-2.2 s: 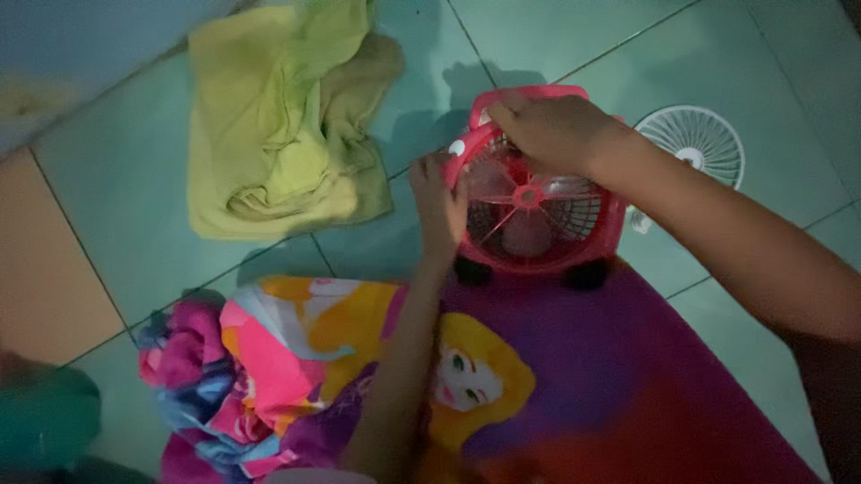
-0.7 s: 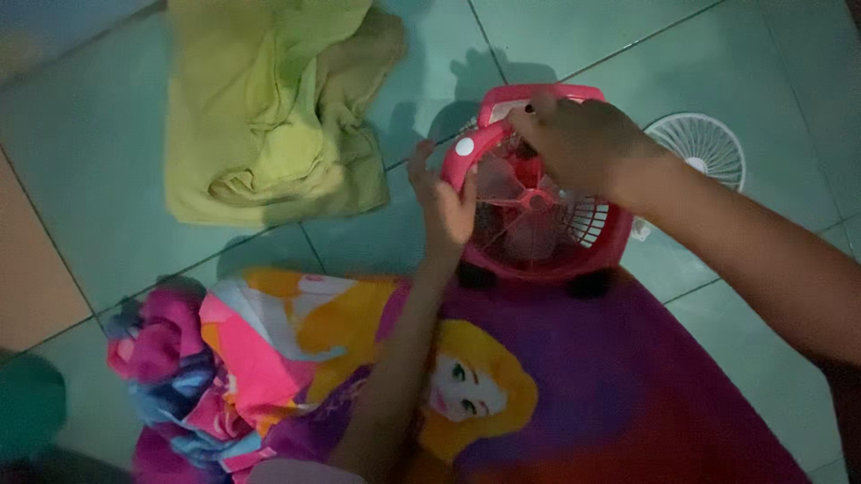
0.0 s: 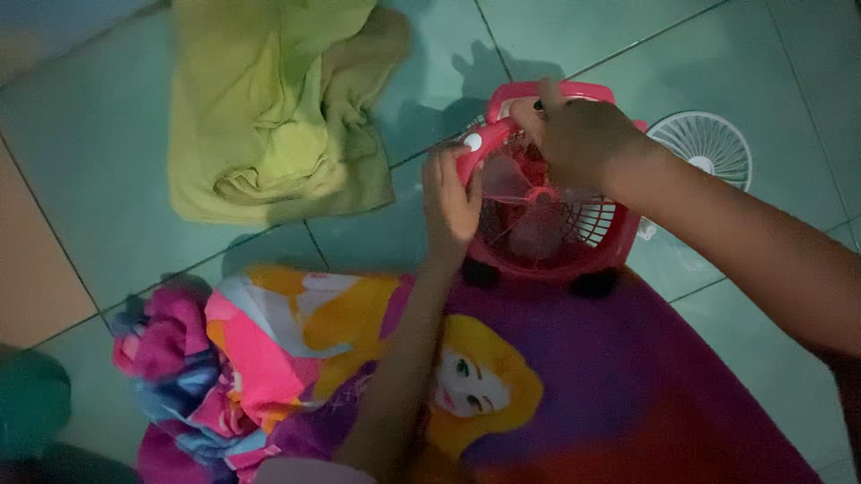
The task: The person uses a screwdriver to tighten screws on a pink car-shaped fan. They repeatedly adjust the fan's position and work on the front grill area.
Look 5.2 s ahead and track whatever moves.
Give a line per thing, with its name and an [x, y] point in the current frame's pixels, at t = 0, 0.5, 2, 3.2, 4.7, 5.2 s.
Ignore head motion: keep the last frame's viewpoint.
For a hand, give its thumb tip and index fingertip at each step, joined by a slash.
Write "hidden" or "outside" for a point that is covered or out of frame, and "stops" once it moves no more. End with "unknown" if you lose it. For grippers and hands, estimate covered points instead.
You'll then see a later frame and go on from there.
black and yellow screwdriver: hidden hidden [813, 180] [751, 237] [769, 260] [769, 260]
left hand: [480, 166]/[463, 149] [480, 168]/[464, 148] [483, 168]/[466, 146] [476, 167]/[452, 146] [481, 160]/[454, 140] [662, 226]/[666, 215]
right hand: [554, 169]/[526, 114] [544, 158]/[542, 109] [726, 192]/[754, 226] [711, 242]/[756, 235] [669, 229]/[691, 160] [670, 221]/[693, 157]

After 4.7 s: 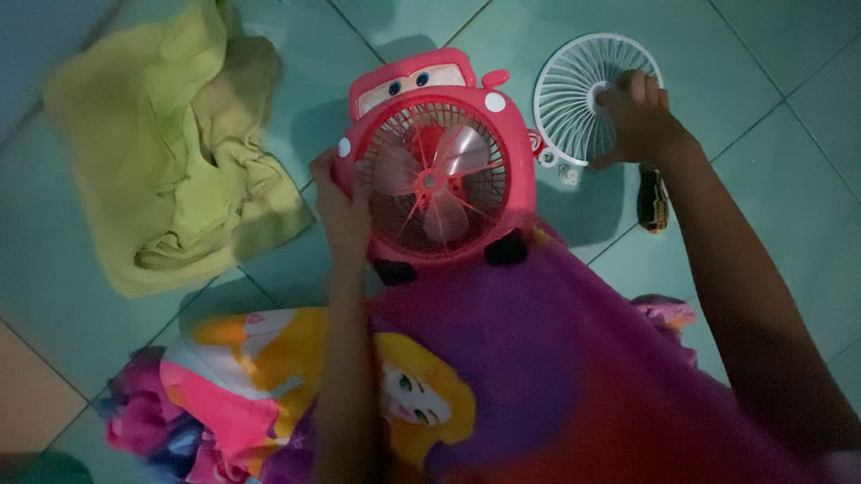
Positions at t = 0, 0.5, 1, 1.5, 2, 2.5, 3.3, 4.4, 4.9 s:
small white plastic hub piece: [569, 175] [550, 170] [527, 163] [498, 156] [444, 181] [439, 183] stops
left hand: [363, 163]/[336, 149] [568, 178]/[571, 165] [581, 194]/[581, 186] [491, 171]/[495, 148] [436, 191]/[437, 170] [445, 197]/[435, 173] [444, 192]/[433, 169] [447, 192]/[432, 174] [473, 201]/[420, 134]
right hand: [596, 172]/[599, 97] [593, 165]/[595, 95] [592, 165]/[597, 99] [590, 178]/[600, 100] [582, 170]/[606, 102] [601, 119]/[602, 110] [544, 193]/[550, 153] [570, 187]/[573, 157] [564, 173]/[570, 163]

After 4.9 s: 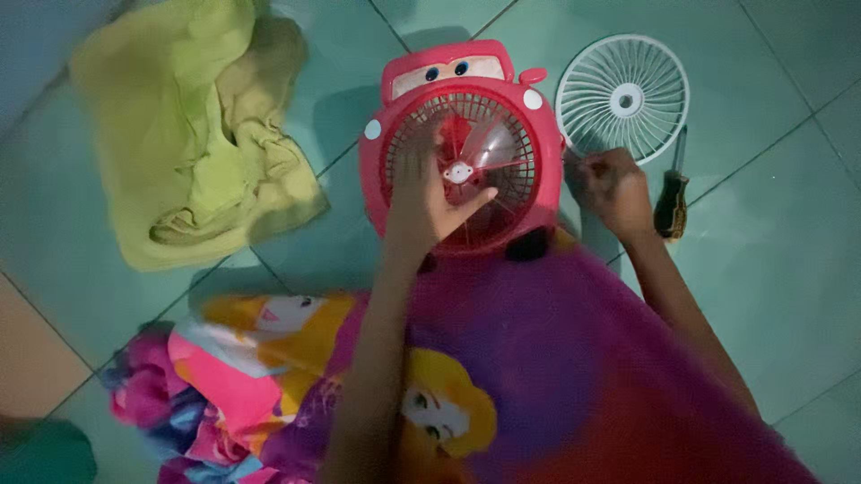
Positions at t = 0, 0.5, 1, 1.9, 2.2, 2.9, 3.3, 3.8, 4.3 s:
black and yellow screwdriver: [673, 187] [673, 187] [673, 187] [674, 162] [599, 182] [552, 209] [553, 210] [547, 211] [534, 211]
tiny metal screw: hidden [548, 191] [559, 196] [506, 163] [501, 171] [490, 189] [490, 191] [485, 193] [467, 184]
left hand: [495, 191]/[446, 119] [543, 203]/[546, 173] [526, 196]/[525, 178] [488, 174]/[495, 158] [469, 180]/[476, 174] [477, 191]/[482, 179] [476, 190]/[482, 179] [472, 191]/[478, 182] [480, 200]/[484, 172]
right hand: [585, 169]/[591, 160] [558, 196]/[552, 190] [576, 194]/[556, 196] [652, 182]/[675, 176] [559, 221]/[596, 190] [561, 223]/[572, 206] [560, 223]/[573, 205] [563, 230]/[560, 215] [539, 236]/[547, 222]

